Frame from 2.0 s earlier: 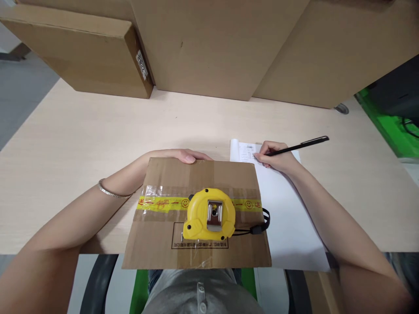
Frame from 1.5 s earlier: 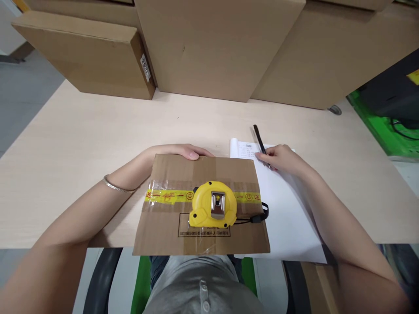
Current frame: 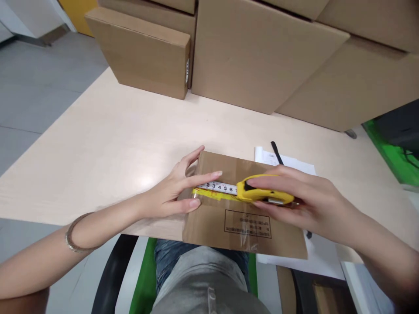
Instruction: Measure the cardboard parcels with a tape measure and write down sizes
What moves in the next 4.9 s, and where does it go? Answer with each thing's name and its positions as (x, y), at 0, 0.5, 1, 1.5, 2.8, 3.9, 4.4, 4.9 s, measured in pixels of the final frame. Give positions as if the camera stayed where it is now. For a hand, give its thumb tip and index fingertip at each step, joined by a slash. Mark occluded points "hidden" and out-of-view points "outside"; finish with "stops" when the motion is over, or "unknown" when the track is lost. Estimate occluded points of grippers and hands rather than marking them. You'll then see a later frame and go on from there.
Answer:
small SF Express cardboard parcel: (244, 203) (248, 204) (251, 203) (250, 204) (276, 186) (271, 181) stops
yellow tape measure: (265, 191) (331, 206) (330, 206) (276, 195) outside (386, 188) (392, 191) (336, 166)
left hand: (198, 206)/(219, 175) (194, 201)/(216, 181) (194, 200)/(217, 180) (195, 208)/(197, 143) (204, 212)/(218, 142) (200, 210)/(218, 162) (199, 208)/(217, 160) (202, 211)/(202, 138)
right hand: (261, 203)/(245, 186) (326, 217)/(323, 197) (325, 217)/(321, 196) (272, 214)/(269, 189) (399, 178)/outside (358, 199)/(378, 181) (361, 202)/(390, 179) (319, 197)/(336, 152)

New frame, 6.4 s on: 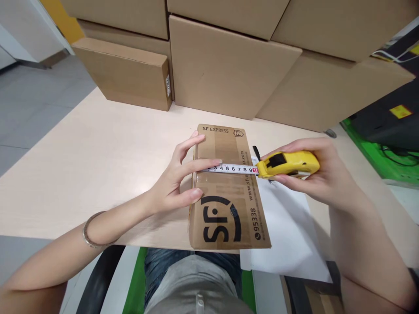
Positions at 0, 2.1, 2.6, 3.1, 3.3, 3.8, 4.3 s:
small SF Express cardboard parcel: (226, 185) (232, 201) (223, 204) (215, 205) (215, 206) (215, 202) (216, 201)
yellow tape measure: (288, 165) (383, 167) (240, 205) (234, 196) stops
black pen: (259, 159) (259, 159) (259, 159) (262, 163) (263, 156) (291, 165) (292, 164)
left hand: (201, 195)/(221, 164) (187, 171)/(185, 138) unknown
right hand: (271, 183)/(282, 152) (360, 155)/(355, 144) (230, 199)/(235, 191) (262, 163)/(272, 175) (260, 162)/(270, 172) (256, 163)/(264, 167) (253, 170)/(264, 170)

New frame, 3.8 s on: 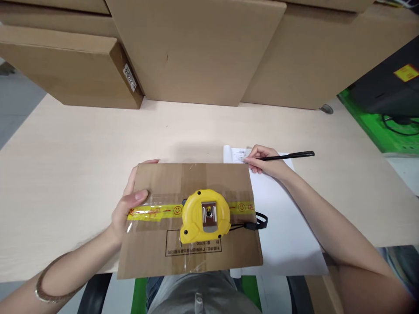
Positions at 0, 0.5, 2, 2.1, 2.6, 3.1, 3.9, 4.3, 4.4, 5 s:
black pen: (280, 157) (281, 156) (283, 156) (281, 156) (283, 156) (283, 155) (282, 155) (282, 154) (282, 155) (280, 148)

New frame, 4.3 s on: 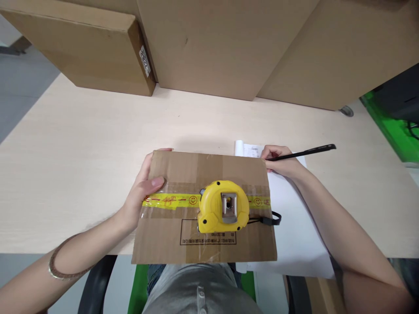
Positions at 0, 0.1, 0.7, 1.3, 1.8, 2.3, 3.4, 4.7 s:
small SF Express cardboard parcel: (206, 208) (206, 208) (206, 206) (208, 208) (209, 208) (204, 218) (207, 212) (215, 204)
yellow tape measure: (224, 207) (224, 207) (224, 207) (224, 207) (222, 207) (165, 191) (306, 198) (244, 171)
black pen: (301, 153) (301, 153) (302, 147) (270, 160) stops
left hand: (166, 177)/(169, 154) (165, 177)/(168, 154) (168, 175)/(168, 155) (167, 179)/(170, 154) (159, 191)/(164, 142) (157, 235)/(145, 160) (152, 221)/(169, 182) (149, 181)/(165, 152)
right hand: (253, 162)/(265, 163) (253, 162)/(265, 163) (254, 158)/(270, 163) (272, 149)/(285, 156) (218, 234)/(220, 186) (169, 207)/(145, 177) (299, 210)/(284, 191) (218, 182)/(229, 163)

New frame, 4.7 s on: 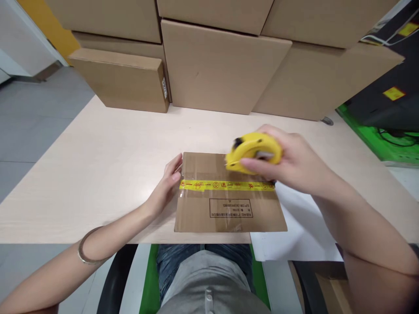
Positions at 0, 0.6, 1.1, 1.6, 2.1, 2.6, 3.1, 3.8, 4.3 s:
small SF Express cardboard parcel: (229, 192) (237, 179) (247, 176) (248, 176) (244, 174) (243, 174) (244, 175) (229, 172) (227, 174)
yellow tape measure: (254, 153) (342, 174) (306, 140) (232, 157) (335, 164) (339, 167) (335, 156) (257, 140) (216, 148)
left hand: (177, 174)/(185, 153) (192, 175)/(189, 132) (194, 214)/(190, 146) (195, 212)/(192, 161) (195, 209)/(194, 163) (192, 208)/(192, 163) (197, 210)/(186, 155) (204, 224)/(213, 195) (193, 216)/(209, 171)
right hand: (238, 161)/(242, 151) (334, 160)/(334, 185) (288, 154)/(301, 109) (223, 170)/(209, 152) (322, 175)/(331, 152) (329, 178)/(333, 157) (319, 173)/(316, 138) (249, 154)/(247, 132) (210, 160)/(196, 142)

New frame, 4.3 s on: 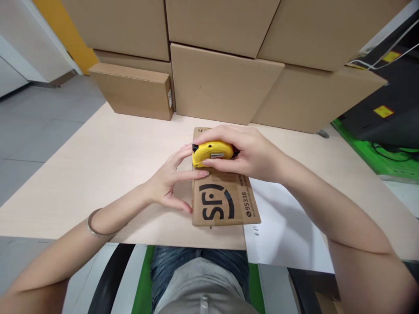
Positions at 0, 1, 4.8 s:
small SF Express cardboard parcel: (223, 178) (225, 176) (218, 188)
yellow tape measure: (213, 154) (271, 154) (244, 179)
left hand: (189, 217)/(206, 174) (191, 196)/(207, 165) (189, 165)/(189, 159)
right hand: (207, 164)/(195, 147) (265, 166)/(259, 148) (249, 193)/(249, 190)

